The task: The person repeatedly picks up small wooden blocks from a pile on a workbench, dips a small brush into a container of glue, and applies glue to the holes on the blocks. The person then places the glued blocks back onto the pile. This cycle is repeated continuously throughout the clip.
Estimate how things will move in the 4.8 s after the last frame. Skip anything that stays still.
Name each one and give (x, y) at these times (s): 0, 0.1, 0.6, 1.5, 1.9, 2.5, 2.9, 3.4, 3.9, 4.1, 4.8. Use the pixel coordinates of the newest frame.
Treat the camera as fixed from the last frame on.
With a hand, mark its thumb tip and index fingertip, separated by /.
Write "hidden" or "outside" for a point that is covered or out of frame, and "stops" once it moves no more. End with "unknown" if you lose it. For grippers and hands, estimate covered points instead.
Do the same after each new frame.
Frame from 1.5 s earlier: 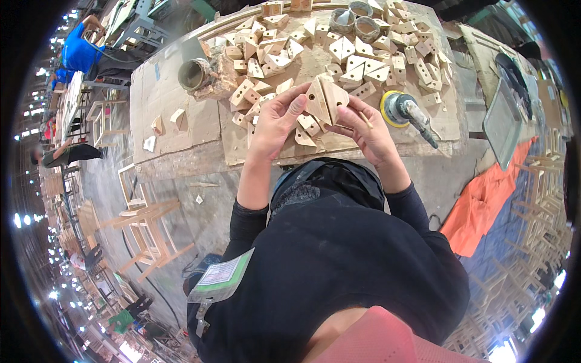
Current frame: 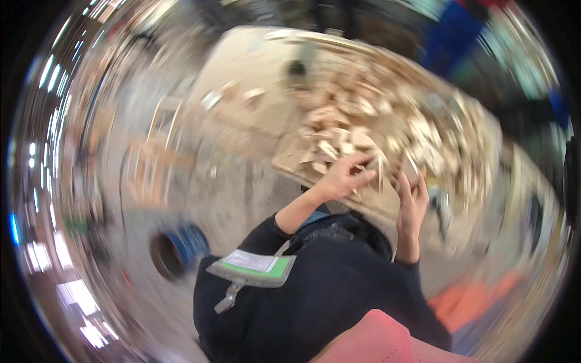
triangular wooden block with holes: (375, 168) (336, 161) (277, 241) hidden hidden hidden hidden hidden hidden hidden hidden
triangular wooden block with holes: (409, 169) (395, 154) (326, 150) (362, 197) (409, 176) (420, 160) (382, 149) (381, 149) (382, 141) (373, 134) (276, 107)
triangular wooden block with holes: (369, 107) (369, 107) (369, 107) (369, 107) (369, 107) (369, 116) (364, 146) (365, 138) (365, 138) (355, 134) (262, 113)
thin wooden glue brush: hidden hidden hidden hidden hidden (425, 184) (397, 170) (389, 179) (395, 171) (387, 164) (331, 91)
left hand: (371, 173)/(374, 159) (337, 164)/(334, 151) (271, 243)/(277, 237) (296, 198)/(295, 188) (335, 143)/(335, 132) (362, 125)/(368, 109) (354, 157)/(370, 138) (359, 140)/(367, 127) (365, 156)/(368, 136) (349, 146)/(356, 132) (259, 119)/(276, 108)
right hand: (401, 175)/(405, 165) (391, 160)/(393, 148) (327, 156)/(325, 140) (358, 202)/(362, 187) (405, 184)/(406, 171) (421, 167)/(419, 157) (386, 156)/(390, 147) (388, 160)/(386, 149) (376, 158)/(393, 147) (366, 153)/(382, 141) (337, 87)/(333, 82)

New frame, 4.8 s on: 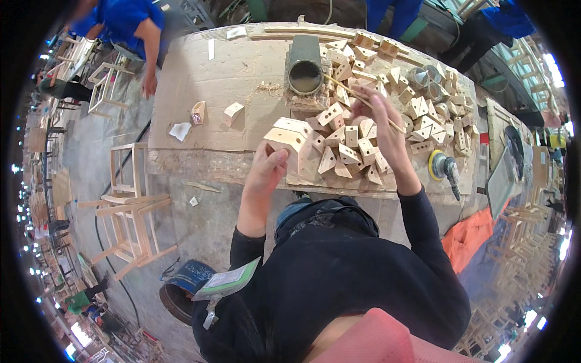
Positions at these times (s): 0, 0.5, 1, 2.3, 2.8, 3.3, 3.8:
triangular wooden block with holes: (296, 130) (270, 118) (263, 115) (299, 118) (304, 131) (306, 132) (308, 122)
triangular wooden block with holes: (287, 143) (264, 128) (256, 126) (267, 127) (273, 141) (275, 143) (280, 141)
thin wooden glue brush: (363, 101) (345, 73) (337, 86) (349, 108) (360, 131) (358, 126) (360, 140)
left hand: (285, 152)/(291, 129) (270, 142)/(268, 118) (258, 138)/(259, 117) (247, 127)/(287, 104) (246, 130)/(291, 111) (242, 130)/(295, 116) (258, 133)/(289, 109)
right hand: (375, 97)/(358, 88) (334, 74)/(339, 72) (346, 84)/(343, 83) (368, 108)/(365, 108) (378, 128)/(377, 129) (380, 126)/(378, 124) (385, 136)/(386, 139)

